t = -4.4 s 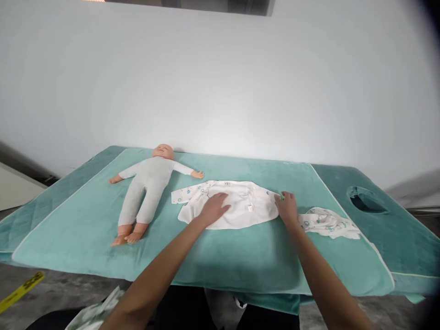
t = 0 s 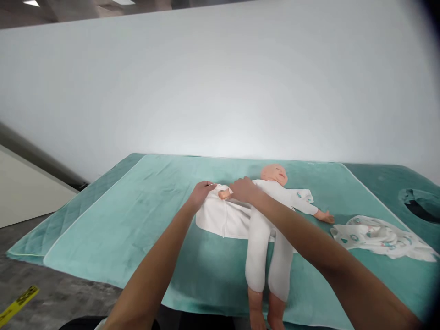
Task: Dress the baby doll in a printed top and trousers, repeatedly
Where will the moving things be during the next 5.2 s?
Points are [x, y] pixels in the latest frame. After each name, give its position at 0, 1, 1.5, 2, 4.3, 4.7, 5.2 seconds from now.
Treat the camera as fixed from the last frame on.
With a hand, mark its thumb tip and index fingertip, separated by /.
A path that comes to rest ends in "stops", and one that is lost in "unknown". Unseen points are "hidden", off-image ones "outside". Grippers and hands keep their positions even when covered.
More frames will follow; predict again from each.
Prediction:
baby doll with white body: [272, 211] [259, 207] [256, 207] [241, 202] [246, 221] [245, 216] [249, 198]
white printed baby top: [237, 214] [235, 206] [289, 211] [278, 210] [252, 214] [248, 207] [251, 191]
left hand: [219, 184]/[216, 189] [231, 178]/[231, 181] [264, 180]/[260, 186] [269, 191]/[277, 185] [243, 207]/[245, 206] [233, 204]/[232, 205] [236, 188]/[234, 186]
right hand: [227, 195]/[232, 191] [270, 196]/[265, 188] [263, 198]/[262, 192] [261, 211]/[254, 202] unknown

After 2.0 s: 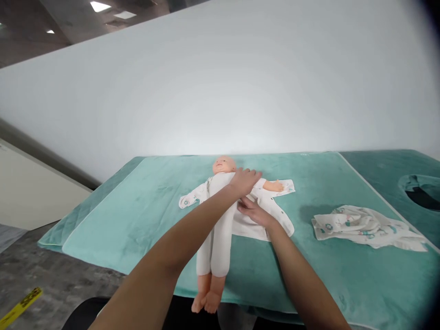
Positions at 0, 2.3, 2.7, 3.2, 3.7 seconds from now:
baby doll with white body: [221, 197] [222, 215] [225, 210] [233, 193] [236, 195]
white printed baby top: [256, 204] [226, 207] [227, 201] [234, 186] [236, 188]
left hand: [249, 185]/[258, 179] [218, 201]/[220, 201] [211, 199]/[214, 200] [219, 184]/[219, 182] [193, 192]/[190, 187]

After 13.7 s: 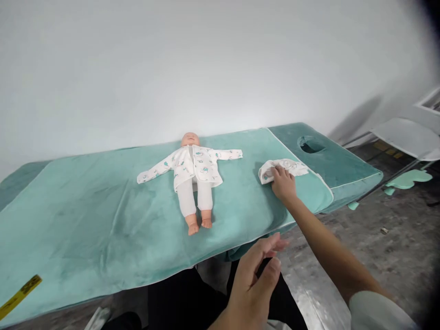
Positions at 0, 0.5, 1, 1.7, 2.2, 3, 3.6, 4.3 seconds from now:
white printed baby trousers: [283, 169] [247, 202] [195, 229] [191, 233] [199, 263] [145, 293] [148, 225] [162, 213]
left hand: [275, 258]/[280, 236] [246, 217]/[236, 200] [156, 223]/[156, 221] [185, 243]/[194, 237] [201, 255]/[203, 242] [172, 242]/[174, 243] [155, 206]/[155, 190] [163, 177]/[175, 168]
right hand: [275, 178]/[272, 170] [263, 180]/[256, 194] [267, 182]/[267, 182] [228, 230]/[226, 232] [214, 230]/[210, 220] [166, 233]/[189, 219] [165, 157]/[174, 159] [177, 197]/[173, 203]

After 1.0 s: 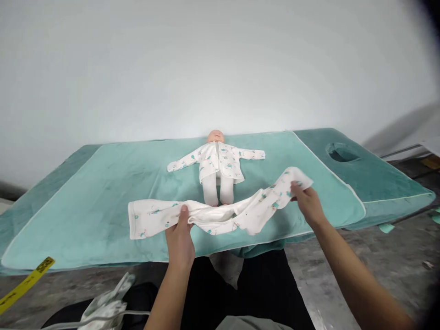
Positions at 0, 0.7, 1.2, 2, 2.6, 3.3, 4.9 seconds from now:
white printed baby trousers: [223, 215] [220, 218] [223, 247] [200, 252] [200, 200] [210, 192] [226, 222]
left hand: [188, 205]/[187, 204] [210, 227]/[218, 224] [223, 242]/[225, 230] [209, 221]/[209, 222] [205, 185]/[200, 173] [207, 164]/[213, 158] [229, 202]/[229, 203]
right hand: [294, 184]/[292, 184] [251, 223]/[248, 225] [236, 221]/[232, 212] [209, 210]/[223, 204] [212, 146]/[216, 149] [219, 181]/[210, 188] [237, 211]/[236, 209]

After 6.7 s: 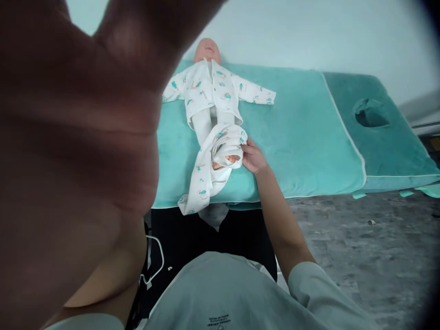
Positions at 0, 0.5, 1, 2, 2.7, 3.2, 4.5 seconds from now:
white printed baby trousers: [214, 160] [217, 160] [215, 163] [207, 162] [212, 156] [215, 157] [205, 143]
right hand: [240, 147]/[237, 134] [237, 147]/[235, 135] [238, 147]/[236, 136] [226, 140]/[227, 127] [231, 138]/[229, 131] [233, 142]/[229, 132] [232, 126]/[233, 120]

